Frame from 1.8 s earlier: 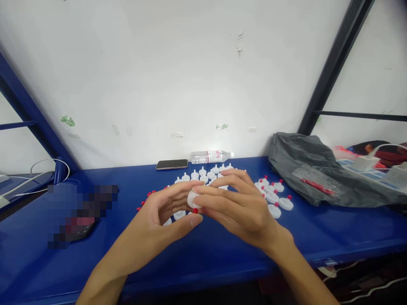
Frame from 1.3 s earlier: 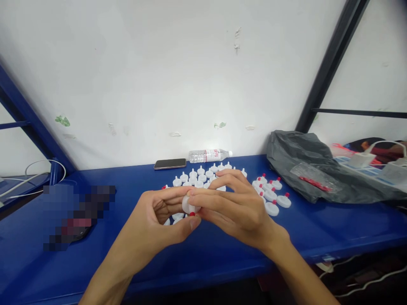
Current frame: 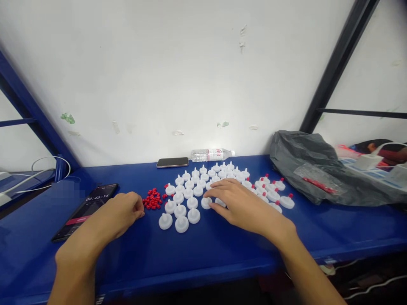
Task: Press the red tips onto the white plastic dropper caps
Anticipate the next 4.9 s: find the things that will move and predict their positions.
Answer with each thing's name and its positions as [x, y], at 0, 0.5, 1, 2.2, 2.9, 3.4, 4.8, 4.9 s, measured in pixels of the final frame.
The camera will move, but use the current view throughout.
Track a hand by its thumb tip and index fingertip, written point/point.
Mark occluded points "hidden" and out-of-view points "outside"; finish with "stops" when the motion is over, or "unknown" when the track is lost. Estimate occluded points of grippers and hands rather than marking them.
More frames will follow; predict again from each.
white dropper cap: [207, 202] [203, 201] [202, 191] [205, 189] [197, 198] [204, 192] hidden hidden
small red tip: hidden hidden hidden [200, 195] [198, 209] [201, 194] hidden hidden
left hand: [141, 211]/[139, 218] [177, 199]/[178, 200] [199, 199]/[199, 200] [201, 197]/[198, 199] [214, 212]/[213, 204] [194, 197]/[195, 190] [150, 211]/[150, 215] [149, 212]/[150, 216]
right hand: [212, 204]/[204, 198] [209, 200]/[208, 201] [205, 201]/[206, 196] [205, 195]/[198, 187] [201, 207]/[198, 204] [199, 198]/[198, 195] [197, 216]/[197, 218] [196, 216]/[198, 219]

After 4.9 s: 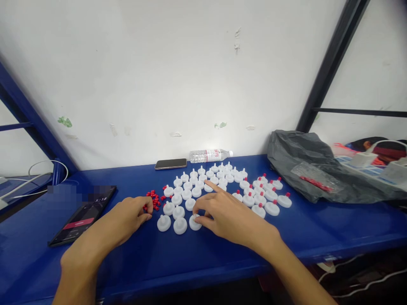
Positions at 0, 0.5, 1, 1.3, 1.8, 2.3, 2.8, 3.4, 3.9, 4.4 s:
white dropper cap: [195, 222] [196, 222] [195, 223] [195, 222] [197, 205] [198, 202] [195, 197] [190, 201] [188, 203] [187, 203]
small red tip: hidden hidden hidden hidden hidden [189, 202] [188, 197] [189, 205] [193, 210] hidden
left hand: [147, 214]/[148, 219] [150, 210]/[148, 218] [150, 209]/[148, 217] [153, 205]/[150, 211] [181, 207]/[180, 208] [187, 205]/[192, 204] [186, 200]/[188, 201] [196, 205]/[185, 190] [207, 212]/[206, 215] [209, 211]/[205, 215]
right hand: [194, 218]/[196, 220] [193, 220]/[190, 214] [196, 205]/[185, 180] [196, 217]/[196, 211] [198, 210]/[196, 209] [194, 207]/[192, 202] [197, 204]/[184, 189] [192, 208]/[182, 190] [193, 207]/[183, 202] [192, 210]/[185, 210]

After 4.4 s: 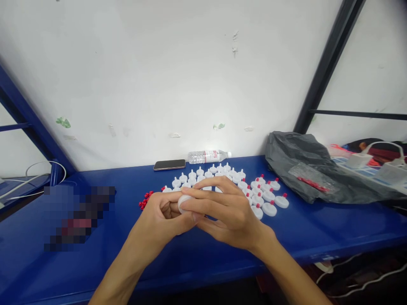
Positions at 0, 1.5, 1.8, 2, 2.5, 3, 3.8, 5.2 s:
white dropper cap: [185, 203] [219, 202] stops
white dropper cap: hidden hidden hidden hidden [221, 185] [217, 182] [210, 188] [198, 202]
right hand: [190, 210]/[183, 210] [232, 181]/[233, 187] [221, 185]/[217, 189] [218, 191]/[213, 191] [217, 189]/[214, 187] [216, 186]/[212, 179] [211, 194]/[203, 188] [205, 206]/[185, 201]

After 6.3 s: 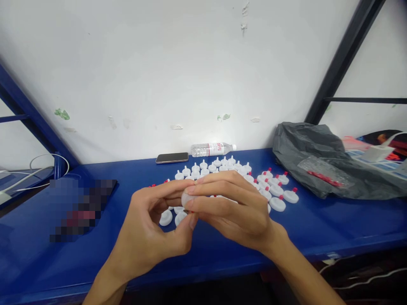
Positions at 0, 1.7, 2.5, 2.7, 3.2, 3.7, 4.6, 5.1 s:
white dropper cap: [188, 200] [238, 194] [238, 194] [238, 194] [238, 194] hidden hidden hidden
small red tip: [193, 213] [240, 187] [240, 187] [240, 187] hidden hidden hidden hidden
white dropper cap: [247, 169] hidden [244, 160] [249, 149] [229, 181] [225, 187] [211, 196] [209, 196]
right hand: [198, 203]/[187, 211] [255, 170]/[250, 169] [246, 155]/[247, 159] [252, 145]/[250, 148] [224, 178]/[225, 181] [216, 183]/[229, 193] [204, 187]/[196, 172] [203, 189]/[194, 175]

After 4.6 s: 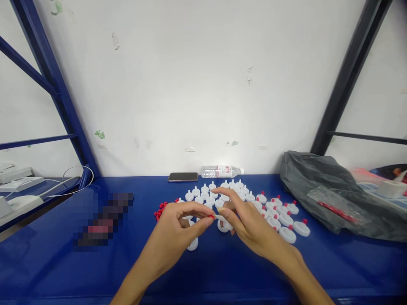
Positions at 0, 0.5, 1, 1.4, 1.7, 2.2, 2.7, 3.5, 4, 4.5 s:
white dropper cap: [223, 218] [222, 217] [218, 210] [216, 205] [222, 207] [222, 207] [214, 217] [213, 214] stops
small red tip: [212, 217] [213, 215] [212, 215] [211, 215] [217, 212] hidden hidden hidden [213, 207] [213, 207]
left hand: [214, 218]/[216, 219] [216, 217]/[218, 216] [208, 215]/[217, 214] [208, 216]/[221, 214] [202, 210]/[211, 209] [161, 205]/[164, 205] [161, 214]/[161, 220] [162, 216]/[163, 222] [182, 212]/[181, 216] [186, 207]/[190, 203]
right hand: [218, 208]/[210, 194] [217, 210]/[208, 196] [213, 212]/[204, 199] [214, 217]/[204, 197] [217, 215]/[208, 205] [217, 203]/[215, 210] [211, 212]/[208, 215] [207, 221]/[201, 220] [206, 229]/[194, 222] [203, 229]/[197, 220]

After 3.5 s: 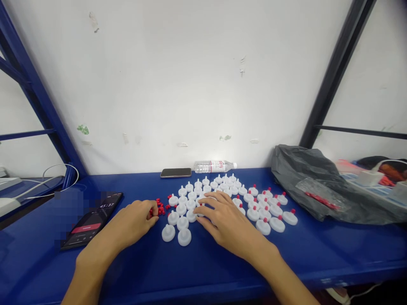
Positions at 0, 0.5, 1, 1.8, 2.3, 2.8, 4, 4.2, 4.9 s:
white dropper cap: [192, 215] [191, 215] [195, 214] [196, 211] [196, 207] [197, 205] [190, 219] [212, 189] [228, 201]
small red tip: hidden [175, 206] [178, 199] [189, 206] [189, 207] [189, 205] hidden hidden hidden
left hand: [154, 214]/[155, 220] [174, 208]/[174, 213] [178, 203]/[182, 199] [187, 205]/[188, 207] [189, 206]/[188, 209] [191, 208]/[190, 211] [194, 226]/[198, 215] [184, 202]/[185, 191] [167, 218]/[160, 224]
right hand: [200, 216]/[194, 215] [199, 224]/[187, 218] [196, 225]/[190, 215] [194, 223]/[189, 221] [200, 215]/[190, 215] [203, 212]/[188, 199] [194, 221]/[187, 225] [214, 195]/[208, 196] [231, 193]/[224, 192]

